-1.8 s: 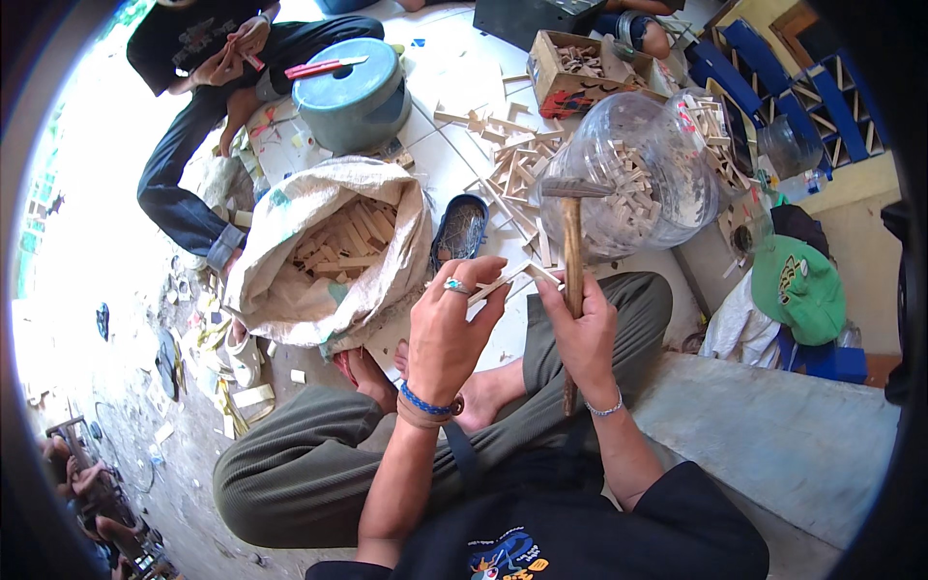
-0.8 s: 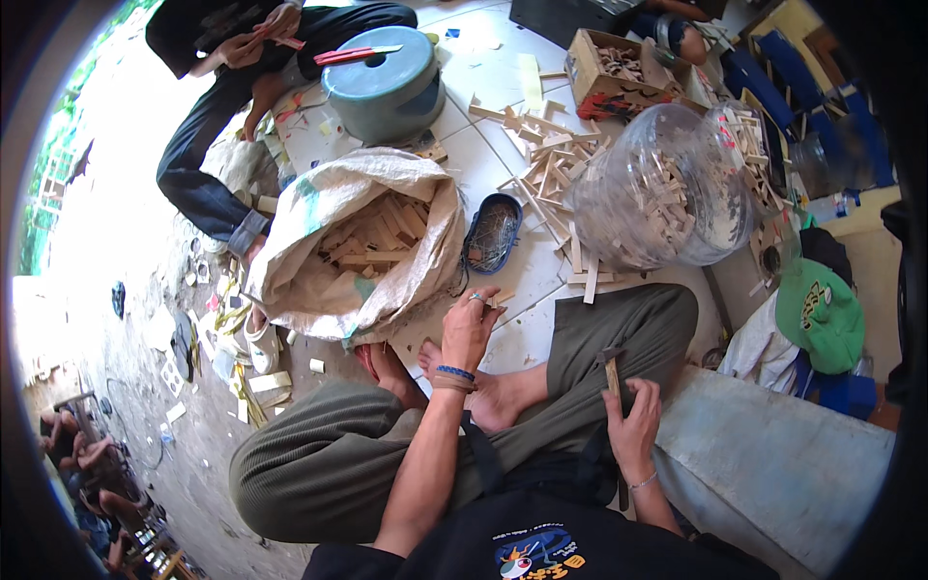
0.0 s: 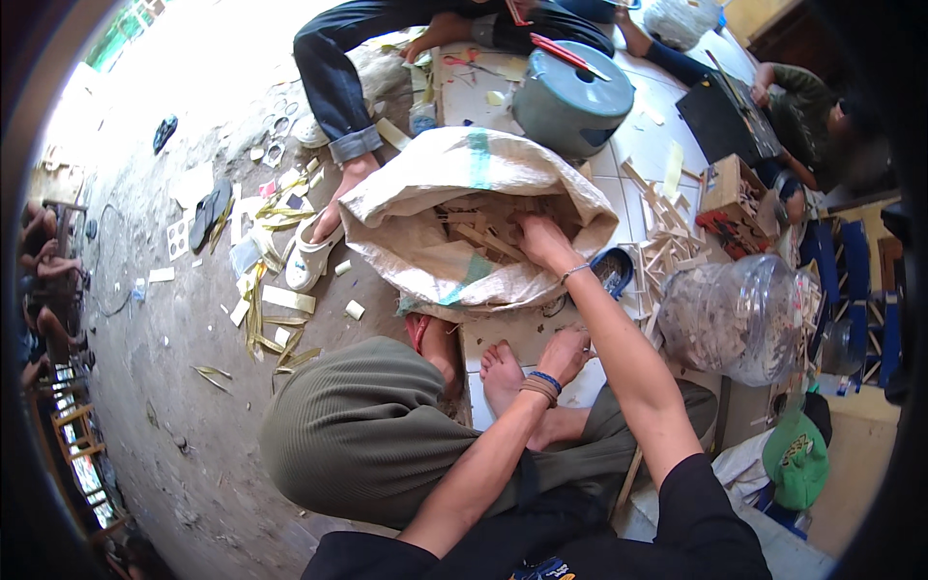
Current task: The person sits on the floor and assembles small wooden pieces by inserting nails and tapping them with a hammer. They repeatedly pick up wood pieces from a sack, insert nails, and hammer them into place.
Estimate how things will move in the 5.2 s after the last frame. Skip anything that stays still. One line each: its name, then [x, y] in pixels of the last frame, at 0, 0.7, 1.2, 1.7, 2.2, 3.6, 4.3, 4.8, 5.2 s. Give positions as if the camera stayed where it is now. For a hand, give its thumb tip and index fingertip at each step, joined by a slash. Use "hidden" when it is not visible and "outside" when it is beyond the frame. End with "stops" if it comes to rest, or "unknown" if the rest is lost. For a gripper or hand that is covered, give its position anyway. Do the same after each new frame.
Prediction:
small flat wooden slat: hidden hidden hidden [626, 342] [605, 349] stops
left hand: [594, 351]/[593, 338] [603, 346]/[598, 337] [597, 341]/[591, 333] [586, 334]/[584, 317] [583, 346]/[586, 328] [587, 352]/[590, 334] [591, 350]/[592, 335] [595, 351]/[593, 333] [601, 356]/[598, 330]
right hand: [514, 230]/[510, 220] [492, 219]/[502, 209] [488, 210]/[494, 200] [627, 337]/[632, 325] [607, 353]/[607, 346] [603, 347]/[600, 340] [606, 341]/[602, 335] stops

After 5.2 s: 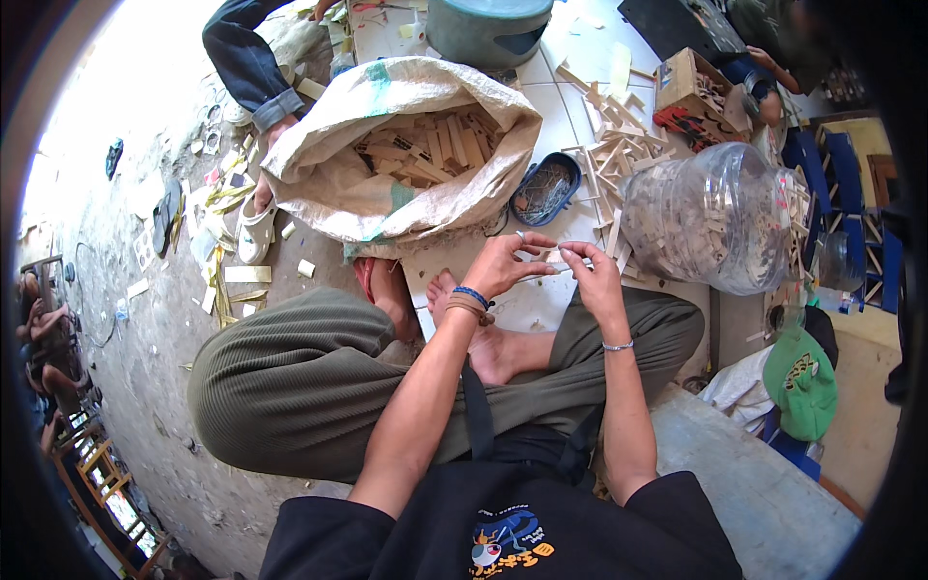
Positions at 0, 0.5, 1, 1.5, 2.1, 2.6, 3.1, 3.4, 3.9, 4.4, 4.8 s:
right hand: [565, 253]/[564, 249] [566, 251]/[565, 247] [551, 192]/[554, 186] [539, 194]/[542, 190] [541, 199]/[540, 195] [550, 189]/[552, 188] [559, 187]/[556, 183] [566, 183]/[569, 172] [552, 207]/[552, 201] [557, 199]/[562, 195] [570, 203]/[569, 197]

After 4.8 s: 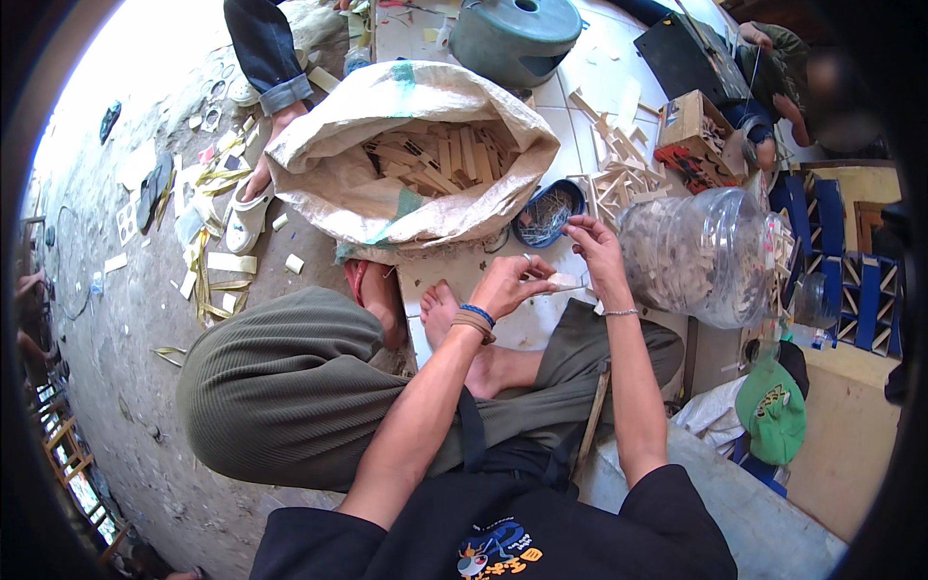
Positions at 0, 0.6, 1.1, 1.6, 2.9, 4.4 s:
right hand: [569, 227]/[568, 221] [574, 273]/[573, 267] [564, 272]/[566, 270] [564, 274]/[567, 271] [559, 277]/[562, 271] [561, 270]/[560, 267]

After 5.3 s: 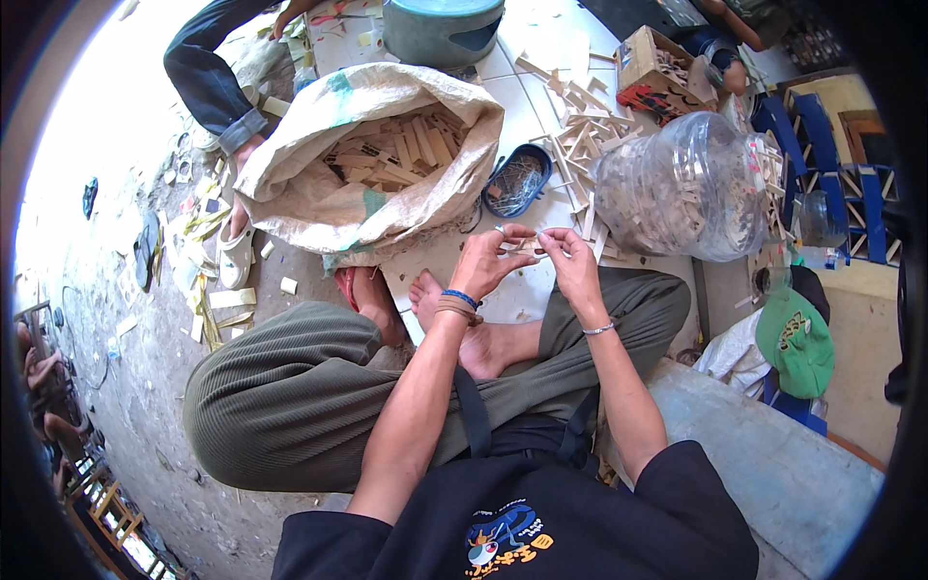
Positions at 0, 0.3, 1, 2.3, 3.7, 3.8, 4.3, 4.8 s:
wooden-handled hammer: hidden hidden hidden hidden [605, 385] [604, 386] [580, 297] [574, 295]
right hand: [543, 235]/[542, 235] [545, 235]/[544, 235] [543, 236]/[542, 236] [543, 235]/[542, 234] [593, 388]/[612, 388] [591, 388]/[610, 386] [572, 315]/[584, 273] [571, 314]/[580, 274]

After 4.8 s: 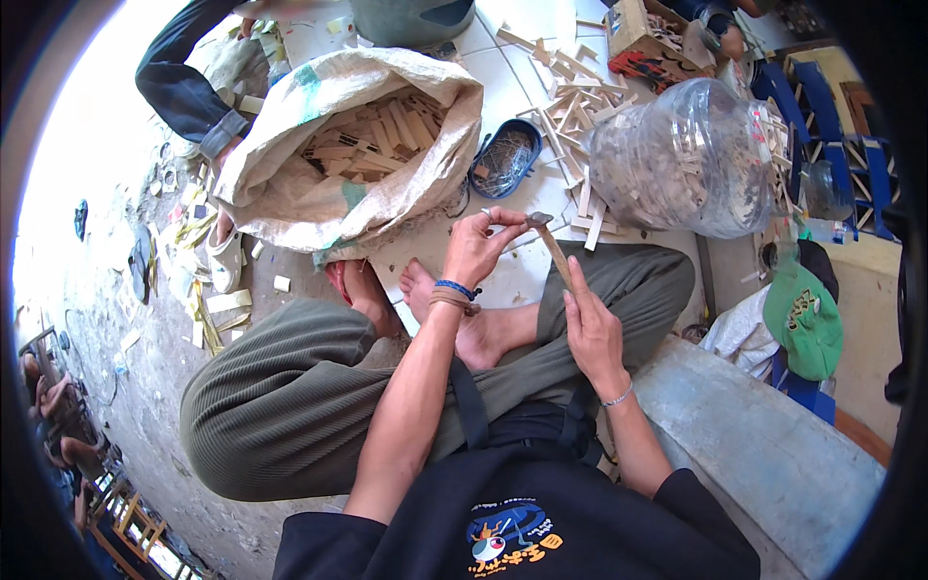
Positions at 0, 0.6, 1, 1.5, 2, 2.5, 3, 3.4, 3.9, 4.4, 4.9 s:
wooden-handled hammer: [568, 280] [575, 279] [565, 278] [568, 273] [567, 275] [584, 272] [563, 259] [565, 262] [583, 261] [576, 256] [575, 258]
small joined wooden piece: [506, 229] [507, 228] [506, 228] [508, 228] [510, 232] [521, 238] [522, 253] [522, 258] [520, 244] [522, 238] [517, 233]
small flat wooden slat: [529, 226] [529, 228] [527, 227] [529, 227] [532, 229] [544, 230] [540, 249] [541, 255] [558, 250] stops
left hand: [522, 229]/[519, 221] [521, 227]/[518, 221] [520, 226]/[518, 220] [528, 230]/[518, 203] [531, 235]/[517, 213] [535, 242]/[522, 218] [535, 265]/[527, 239] [537, 271]/[530, 241] [531, 255]/[526, 233] [530, 243]/[526, 227] [527, 238]/[533, 217]
right hand: [568, 297]/[575, 255] [571, 296]/[582, 257] [567, 295]/[575, 255] [567, 291]/[574, 250] [566, 293]/[573, 253] [575, 282]/[590, 254] [546, 253]/[546, 248] [550, 255]/[547, 255] [567, 245]/[564, 255] [558, 242]/[557, 253] [559, 242]/[554, 246]

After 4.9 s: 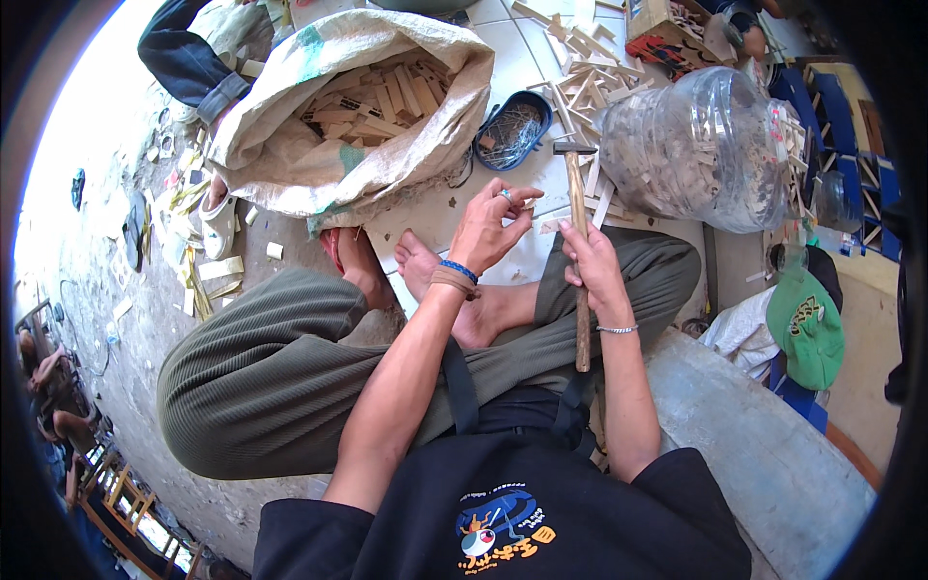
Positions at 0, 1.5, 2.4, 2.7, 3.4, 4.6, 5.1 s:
wooden-handled hammer: [580, 238] [574, 227] [570, 222] [570, 220] [571, 218] [562, 211] [561, 213]
small flat wooden slat: [555, 225] [543, 210] [543, 207] [543, 206] [542, 207] [539, 200] [536, 201]
left hand: [531, 214]/[539, 192] [538, 223]/[527, 204] [538, 220]/[527, 205] [540, 220]/[529, 206] [540, 220]/[530, 203] [528, 206]/[520, 198] [528, 207]/[515, 194]
right hand: [564, 220]/[558, 225] [554, 205]/[554, 219] [551, 202]/[552, 216] [550, 202]/[552, 215] [548, 201]/[553, 214] [540, 198]/[546, 212] [541, 201]/[546, 211]

